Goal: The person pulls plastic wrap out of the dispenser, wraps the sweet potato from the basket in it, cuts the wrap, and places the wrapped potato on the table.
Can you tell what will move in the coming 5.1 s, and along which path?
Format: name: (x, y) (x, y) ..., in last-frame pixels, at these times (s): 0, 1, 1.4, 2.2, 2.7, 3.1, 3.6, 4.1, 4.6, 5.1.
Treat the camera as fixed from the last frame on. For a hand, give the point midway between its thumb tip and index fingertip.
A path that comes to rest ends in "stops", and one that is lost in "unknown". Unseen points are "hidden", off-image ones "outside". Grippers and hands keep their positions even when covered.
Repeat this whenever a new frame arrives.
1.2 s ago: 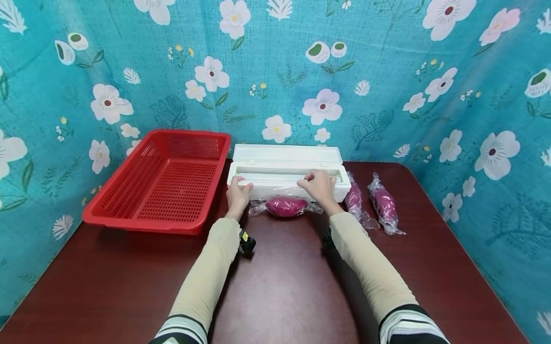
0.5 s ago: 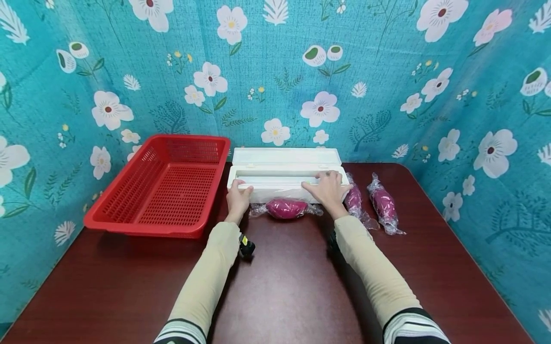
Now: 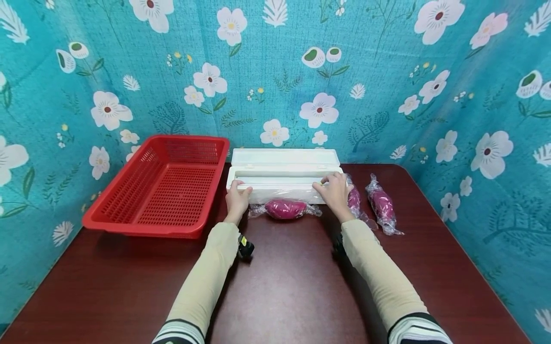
plastic-wrapped purple sweet potato: (286, 208) (286, 208) (286, 208) (287, 210) (288, 208) (288, 210) (288, 215) (290, 218) stops
left hand: (251, 186) (251, 186) (251, 184) (261, 185) (280, 205) (279, 208) (280, 213) (284, 216) (283, 222) (279, 223)
right hand: (324, 185) (344, 184) (343, 181) (307, 205) (305, 209) (305, 209) (303, 216) (307, 219) (308, 222) (311, 222)

